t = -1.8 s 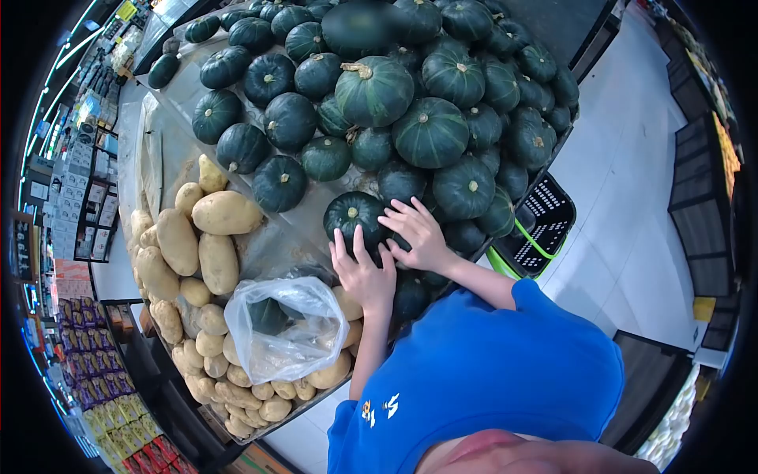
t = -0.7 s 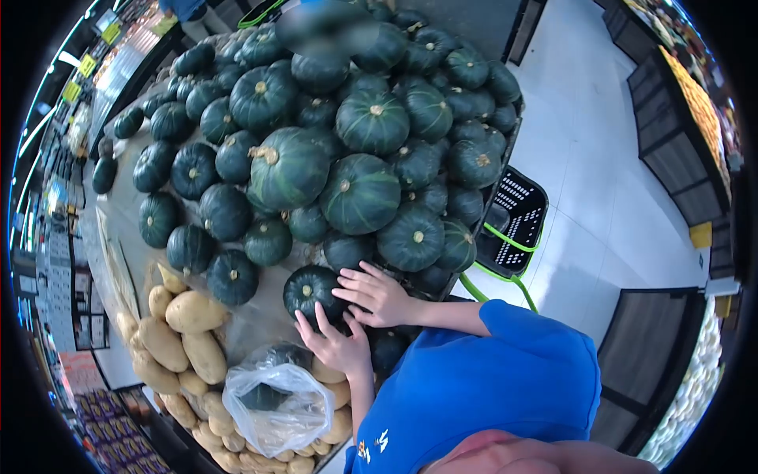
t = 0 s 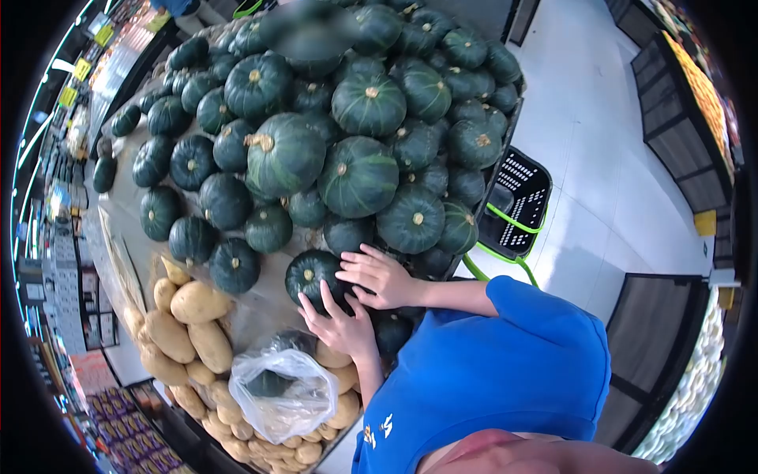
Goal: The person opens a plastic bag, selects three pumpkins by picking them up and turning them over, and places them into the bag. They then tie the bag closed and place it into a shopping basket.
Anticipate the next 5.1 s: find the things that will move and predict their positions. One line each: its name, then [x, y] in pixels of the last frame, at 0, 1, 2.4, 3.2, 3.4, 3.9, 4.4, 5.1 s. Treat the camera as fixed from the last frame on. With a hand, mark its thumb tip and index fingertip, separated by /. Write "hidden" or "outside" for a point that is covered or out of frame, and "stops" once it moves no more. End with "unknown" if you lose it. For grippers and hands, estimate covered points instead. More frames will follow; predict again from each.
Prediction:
large striped green pumpkin with dry stem: [285, 154] [274, 161] [308, 327] [316, 332] [319, 332] [308, 345] [333, 335] [339, 339]
left hand: [344, 296]/[321, 283] [342, 299]/[321, 284] [359, 390]/[262, 335] [367, 389]/[259, 350] [371, 382]/[261, 354] [359, 381]/[255, 374] [346, 362]/[345, 384] [357, 361]/[286, 402]
right hand: [356, 289]/[340, 275] [285, 196]/[240, 111] [340, 378]/[279, 375] [359, 384]/[307, 368] [361, 384]/[311, 369] [360, 368]/[272, 327] [393, 381]/[275, 290] [395, 377]/[287, 283]

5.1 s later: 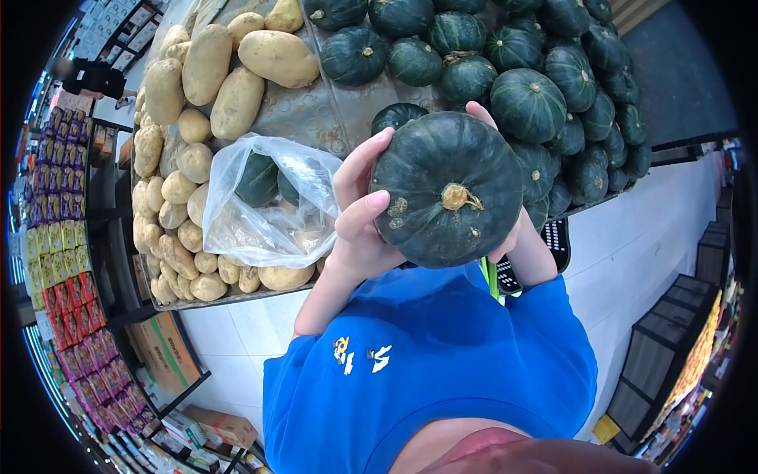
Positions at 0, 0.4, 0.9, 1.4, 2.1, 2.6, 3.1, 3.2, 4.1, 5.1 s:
large striped green pumpkin with dry stem: [448, 190] [479, 190] [558, 131] [503, 140] [523, 156] [372, 203] [265, 219] [262, 213] [274, 135] [280, 141]
clear plastic bag holding green pumpkins: [272, 201] [272, 201] [272, 201] [272, 201] [272, 201] [272, 201] [272, 201] [272, 201] [249, 169] [260, 161]
left hand: [450, 224]/[380, 190] [476, 281]/[415, 127] [473, 206]/[513, 89] [485, 186]/[522, 158] [534, 221]/[504, 145] [393, 255]/[313, 195] [215, 223]/[234, 197] [214, 218]/[231, 194] [252, 101]/[251, 96] [213, 225]/[186, 192]
right hand: [493, 268]/[456, 101] [472, 282]/[536, 133] [500, 235]/[588, 22] [486, 203]/[478, 105] [546, 242]/[598, 118] [381, 225]/[378, 137] [286, 218]/[271, 171] [300, 195]/[288, 150] [294, 130]/[310, 157] [374, 103]/[375, 137]

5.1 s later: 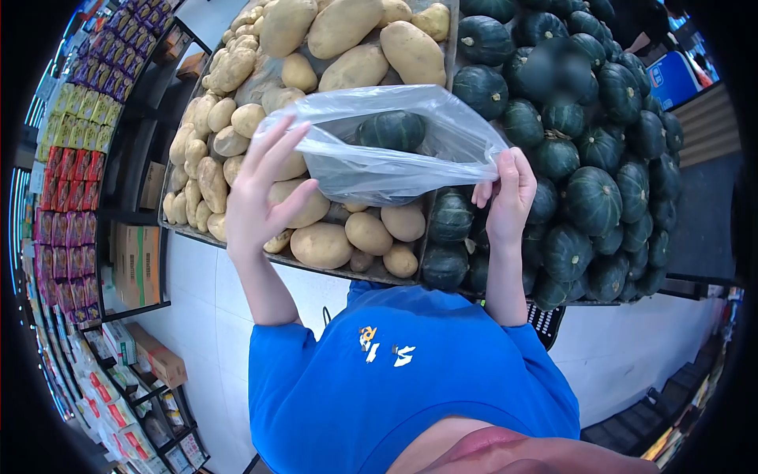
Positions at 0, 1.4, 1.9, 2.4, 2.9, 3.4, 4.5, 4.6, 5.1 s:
clear plastic bag holding green pumpkins: [385, 142] [415, 134] [413, 174] [349, 136] [363, 142] [375, 159] [349, 157] [356, 165] [347, 197]
left hand: [313, 175]/[309, 130] [398, 251]/[411, 230] [351, 243]/[354, 230] [271, 215]/[248, 134] [395, 171]/[381, 138] [394, 146]/[386, 130] [363, 222]/[376, 209] [351, 199]/[360, 152] [321, 209]/[318, 152]
right hand: [508, 150]/[494, 176] [437, 205]/[435, 177] [462, 234]/[489, 236] [476, 188]/[519, 126] [385, 171]/[366, 166] [426, 190]/[435, 133] [370, 132]/[371, 128] [360, 130]/[360, 122] [279, 167]/[295, 159]

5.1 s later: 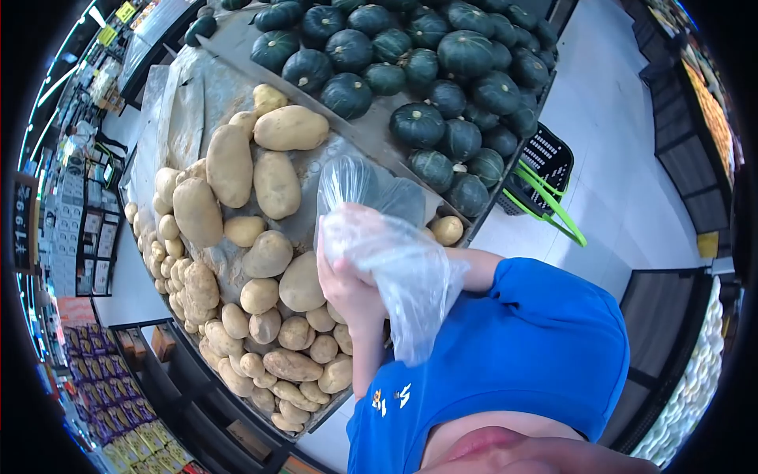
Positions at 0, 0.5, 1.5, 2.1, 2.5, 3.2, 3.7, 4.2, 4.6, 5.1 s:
clear plastic bag holding green pumpkins: [379, 231] [510, 276] [628, 321] [644, 243] [638, 222] [634, 188] [582, 158] [536, 171] [516, 191] [522, 185]
left hand: [378, 256]/[330, 235] [534, 295]/[530, 267] [643, 319]/[649, 311] [655, 249]/[652, 248] [652, 227]/[649, 225] [649, 188]/[647, 183] [597, 160]/[594, 156] [550, 168]/[545, 168] [535, 185]/[532, 190] [550, 179]/[548, 182]
right hand: [329, 262]/[331, 246] [500, 310]/[515, 295] [650, 313]/[651, 305] [658, 234]/[657, 240] [652, 211]/[649, 214] [645, 180]/[642, 179] [600, 153]/[596, 149] [551, 167]/[550, 167] [536, 182]/[535, 183] [549, 176]/[547, 179]

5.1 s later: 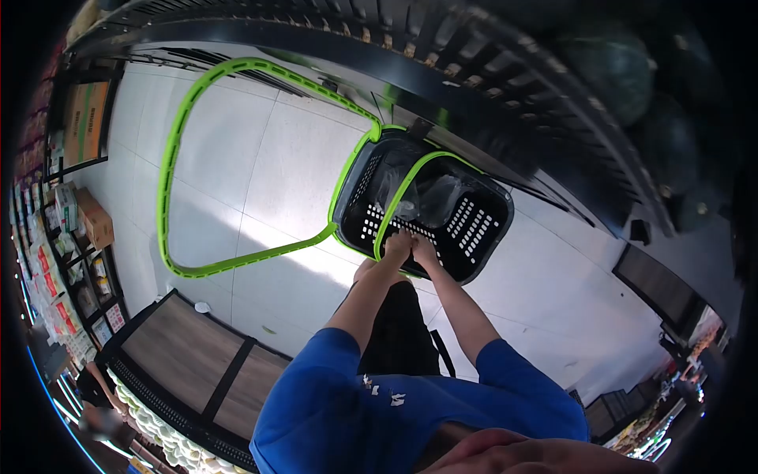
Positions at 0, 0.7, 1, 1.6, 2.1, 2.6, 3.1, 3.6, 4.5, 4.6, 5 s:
smaller clear plastic bag of green produce: [438, 199] [438, 199] [438, 199] [438, 199] [438, 199] [438, 199] [438, 199] [454, 193] [476, 265] [489, 302] [508, 437]
left hand: [409, 241]/[405, 238] [334, 337]/[334, 333] [343, 322]/[341, 319] [372, 304]/[372, 299] [411, 346]/[409, 340] [444, 331]/[444, 326] [452, 238]/[444, 225] [454, 187]/[453, 185] [492, 295]/[494, 296] [505, 333]/[507, 335] outside
right hand: [411, 237]/[410, 236] [466, 347]/[462, 338] [452, 361]/[451, 352] [487, 341]/[486, 330] [584, 280]/[581, 271] [540, 322]/[538, 311] [494, 233]/[496, 218] [468, 213]/[482, 199] [513, 287]/[506, 283] [532, 319]/[525, 318] [548, 450]/[538, 456]

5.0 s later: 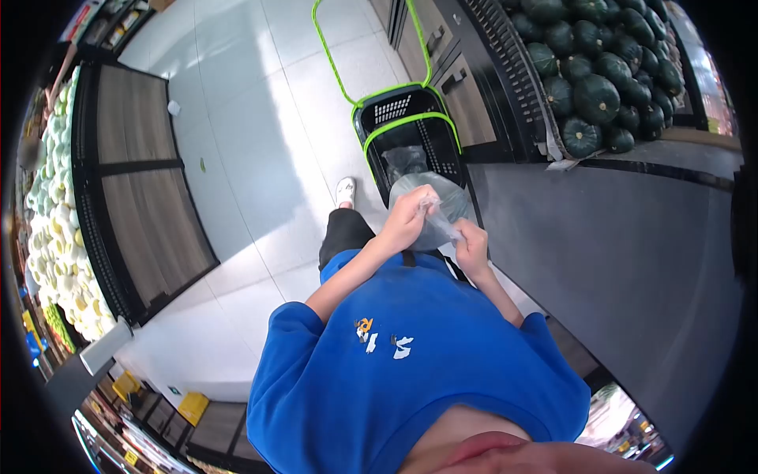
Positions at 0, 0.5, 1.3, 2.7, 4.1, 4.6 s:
smaller clear plastic bag of green produce: [426, 210] [295, 138] outside hidden hidden hidden
left hand: [432, 201]/[430, 207] [297, 128]/[303, 143] outside unknown
right hand: [459, 235]/[451, 233] [342, 181]/[329, 176] outside outside unknown

